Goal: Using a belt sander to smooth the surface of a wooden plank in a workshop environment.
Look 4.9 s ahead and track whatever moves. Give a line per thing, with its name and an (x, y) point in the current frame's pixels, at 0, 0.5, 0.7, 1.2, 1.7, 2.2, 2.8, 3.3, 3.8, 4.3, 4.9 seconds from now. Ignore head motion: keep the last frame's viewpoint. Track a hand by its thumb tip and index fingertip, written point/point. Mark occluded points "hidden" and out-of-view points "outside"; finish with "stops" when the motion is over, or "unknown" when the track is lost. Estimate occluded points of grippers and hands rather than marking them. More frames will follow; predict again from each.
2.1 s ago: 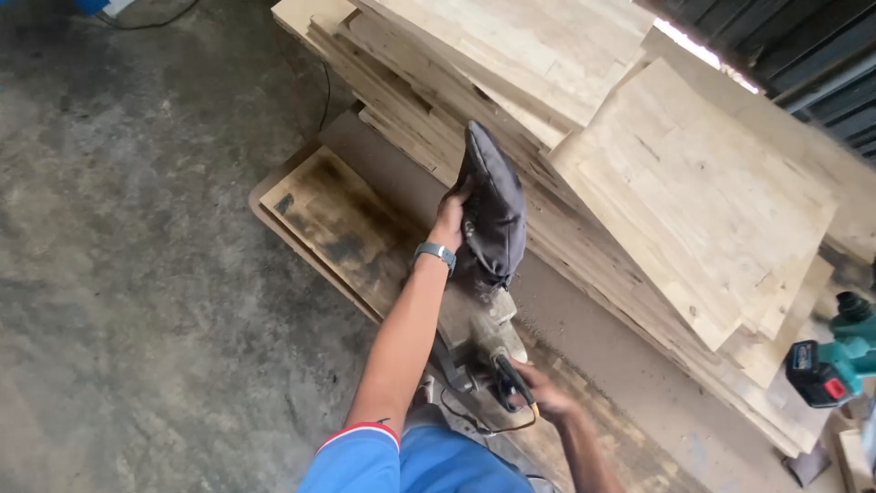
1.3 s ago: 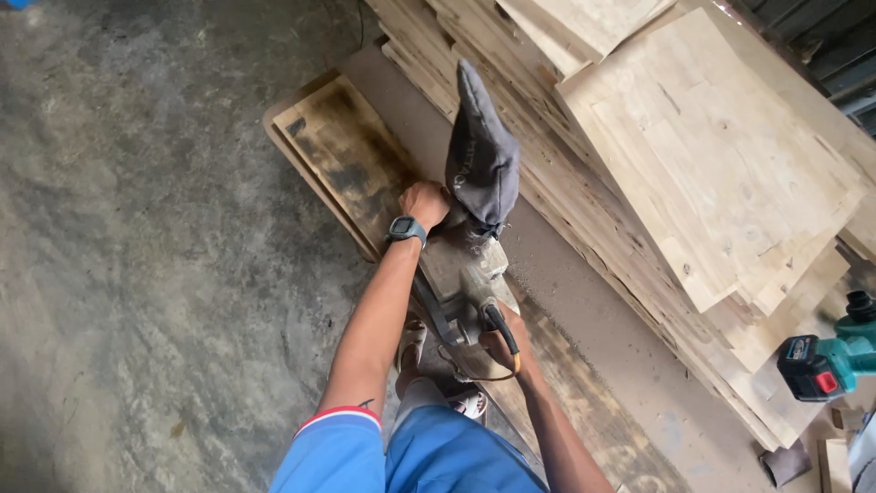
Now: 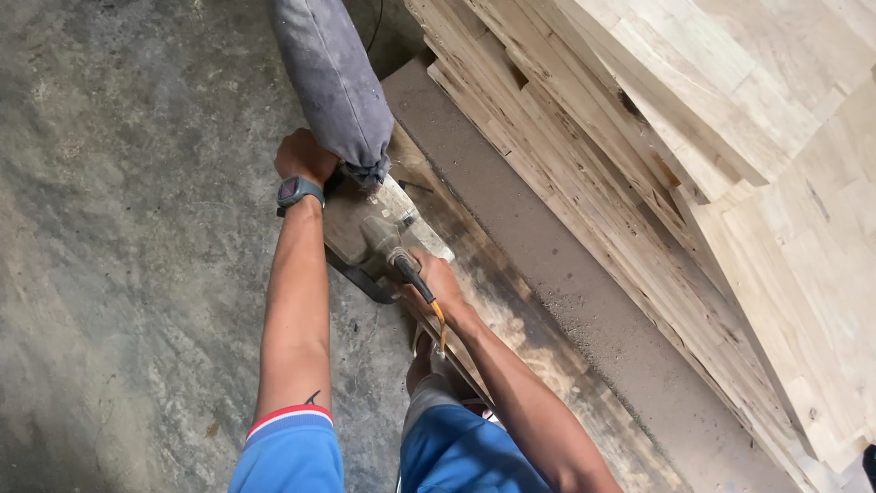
belt sander with gray dust bag: (365, 205) (410, 271) (411, 279) (366, 224) (381, 157) (417, 143) (419, 190) (361, 195) (338, 169) (382, 140) (425, 179)
left hand: (334, 138)/(323, 153) (371, 201)/(367, 213) (375, 213)/(371, 223) (327, 154)/(323, 167) (344, 96)/(332, 99) (377, 75)/(367, 84) (387, 125)/(376, 128) (325, 127)/(314, 135) (295, 98)/(291, 115) (338, 77)/(336, 88) (387, 104)/(381, 118)
right hand: (401, 288)/(407, 270) (448, 351)/(454, 333) (452, 360)/(455, 338) (416, 302)/(417, 282) (420, 240)/(422, 221) (442, 221)/(448, 197) (444, 267)/(449, 255) (398, 276)/(402, 257) (380, 251)/(384, 233) (416, 222)/(418, 206) (445, 258)/(449, 246)

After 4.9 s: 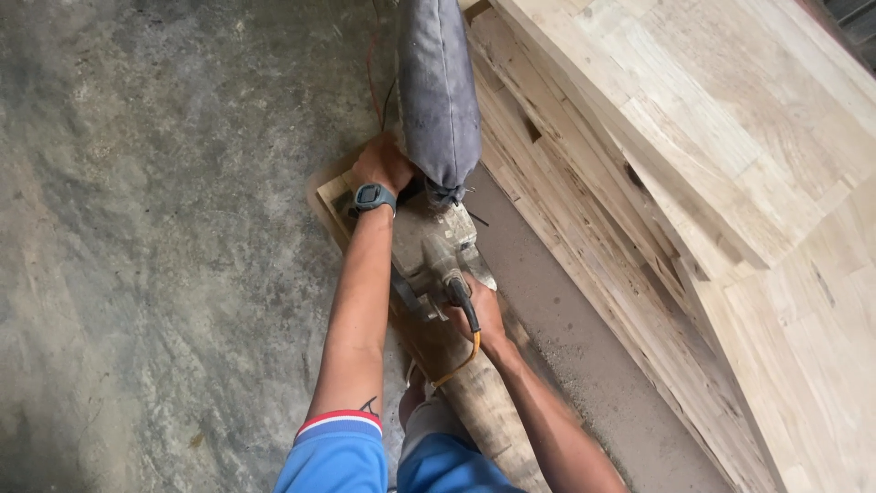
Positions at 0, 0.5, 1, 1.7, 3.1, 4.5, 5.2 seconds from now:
belt sander with gray dust bag: (435, 227) (388, 257) (354, 221) (474, 379) (347, 201) (384, 162) (417, 151)
left hand: (406, 153)/(399, 164) (359, 194)/(354, 191) (323, 155)/(314, 165) (430, 318)/(430, 322) (313, 135)/(309, 147) (346, 102)/(342, 112) (380, 89)/(373, 91)
right hand: (447, 307)/(452, 294) (408, 342)/(414, 319) (382, 307)/(391, 288) (494, 474)/(500, 451) (375, 281)/(380, 263) (410, 242)/(409, 223) (420, 229)/(430, 209)

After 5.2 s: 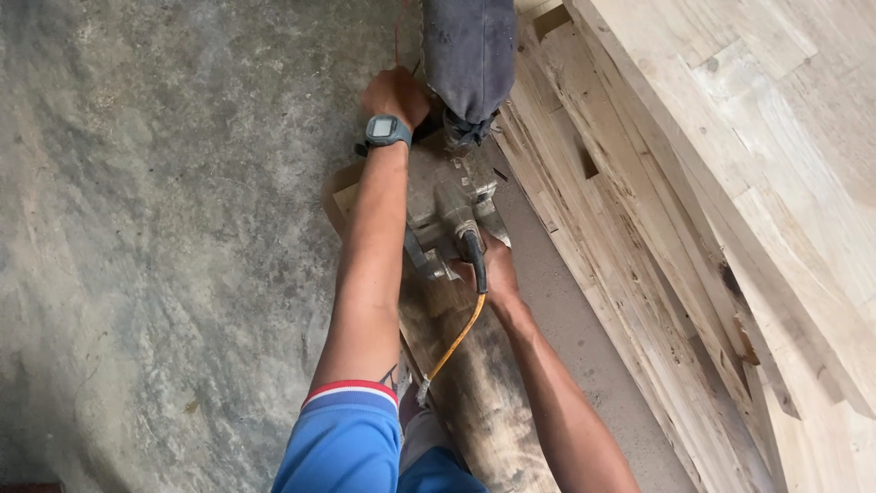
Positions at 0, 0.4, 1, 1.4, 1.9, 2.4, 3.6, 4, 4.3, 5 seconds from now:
belt sander with gray dust bag: (452, 171) (450, 170) (406, 190) (366, 206) (359, 198) (416, 181) (399, 202) (367, 215) (371, 250) (450, 365)
left hand: (417, 92)/(408, 93) (416, 92)/(407, 97) (375, 112)/(365, 122) (330, 132)/(326, 140) (320, 121)/(317, 133) (385, 101)/(372, 107) (377, 116)/(360, 126) (344, 137)/(330, 147) (336, 169)/(331, 178) (411, 277)/(412, 278)
right hand: (446, 263)/(460, 240) (454, 267)/(463, 247) (423, 286)/(428, 267) (394, 302)/(403, 285) (385, 295)/(393, 279) (430, 269)/(434, 253) (420, 284)/(421, 276) (389, 306)/(396, 281) (396, 347)/(403, 327) (467, 465)/(476, 441)

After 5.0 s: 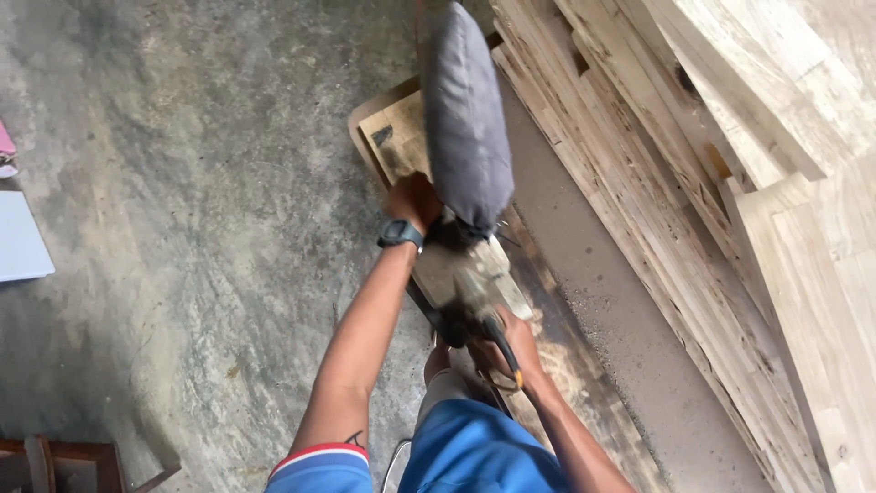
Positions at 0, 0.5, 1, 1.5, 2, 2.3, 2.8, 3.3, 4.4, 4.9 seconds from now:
belt sander with gray dust bag: (463, 260) (427, 217) (380, 133) (423, 102) (490, 162) (527, 228) (496, 185) (453, 103) (514, 223) (469, 126)
left hand: (426, 185)/(427, 190) (398, 153)/(395, 147) (354, 63)/(349, 73) (394, 35)/(385, 39) (452, 84)/(449, 88) (504, 144)/(496, 153) (470, 112)/(461, 117) (425, 34)/(414, 39) (483, 150)/(476, 158) (442, 55)/(435, 58)
right hand: (479, 344)/(487, 325) (449, 290)/(457, 271) (400, 218)/(410, 203) (430, 172)/(437, 157) (491, 240)/(498, 227) (528, 302)/(539, 297) (496, 258)/(502, 251) (457, 181)/(463, 151) (514, 299)/(524, 291) (466, 198)/(474, 188)

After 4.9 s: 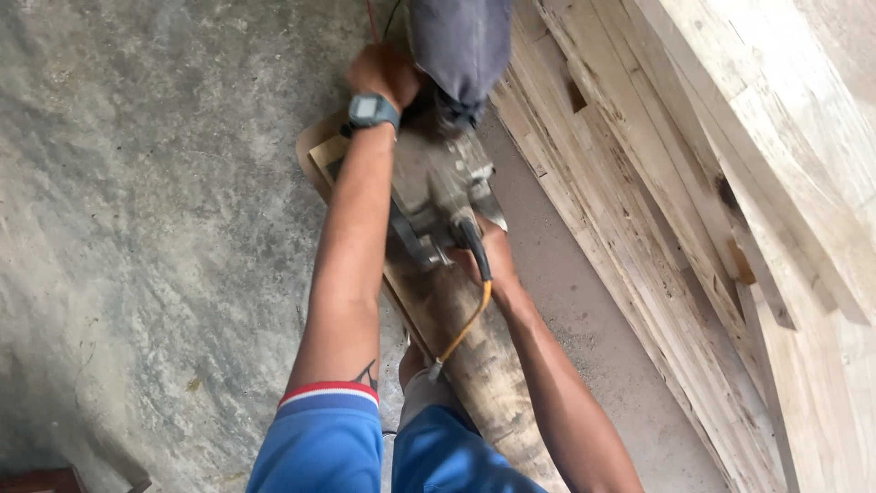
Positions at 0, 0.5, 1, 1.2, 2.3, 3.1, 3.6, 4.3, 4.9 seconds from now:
belt sander with gray dust bag: (445, 159) (415, 118) (380, 132) (361, 146) (309, 160) (392, 118) (425, 118) (387, 144) (335, 160)
left hand: (408, 65)/(399, 68) (386, 42)/(366, 42) (347, 43)/(330, 62) (329, 49)/(312, 70) (258, 84)/(259, 96) (357, 32)/(343, 39) (397, 25)/(383, 28) (365, 50)/(347, 67) (305, 77)/(291, 88)
right hand: (446, 250)/(454, 238) (425, 219)/(431, 190) (405, 229)/(406, 216) (386, 232)/(390, 224) (355, 247)/(353, 238) (407, 216)/(414, 191) (423, 213)/(443, 179) (408, 233)/(414, 223) (372, 250)/(372, 229)

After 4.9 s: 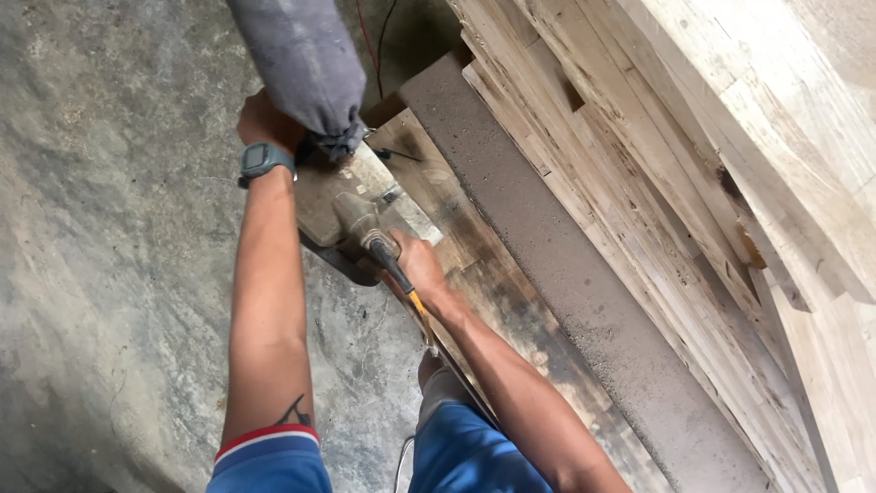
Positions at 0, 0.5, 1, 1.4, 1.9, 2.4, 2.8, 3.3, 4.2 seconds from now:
belt sander with gray dust bag: (338, 178) (323, 191) (362, 165) (397, 144) (430, 139) (446, 189) (483, 249) (510, 294) (423, 156)
left hand: (303, 101)/(290, 112) (271, 119)/(270, 128) (323, 76)/(312, 99) (362, 66)/(346, 72) (390, 55)/(381, 58) (407, 99)/(398, 107) (438, 159)/(435, 159) (482, 218)/(465, 205) (373, 97)/(372, 71)
right hand: (381, 262)/(380, 241) (374, 282)/(378, 267) (396, 245)/(395, 230) (421, 235)/(425, 223) (434, 231)/(450, 202) (457, 275)/(465, 263) (493, 341)/(500, 321) (521, 379)/(533, 363) (439, 254)/(449, 235)

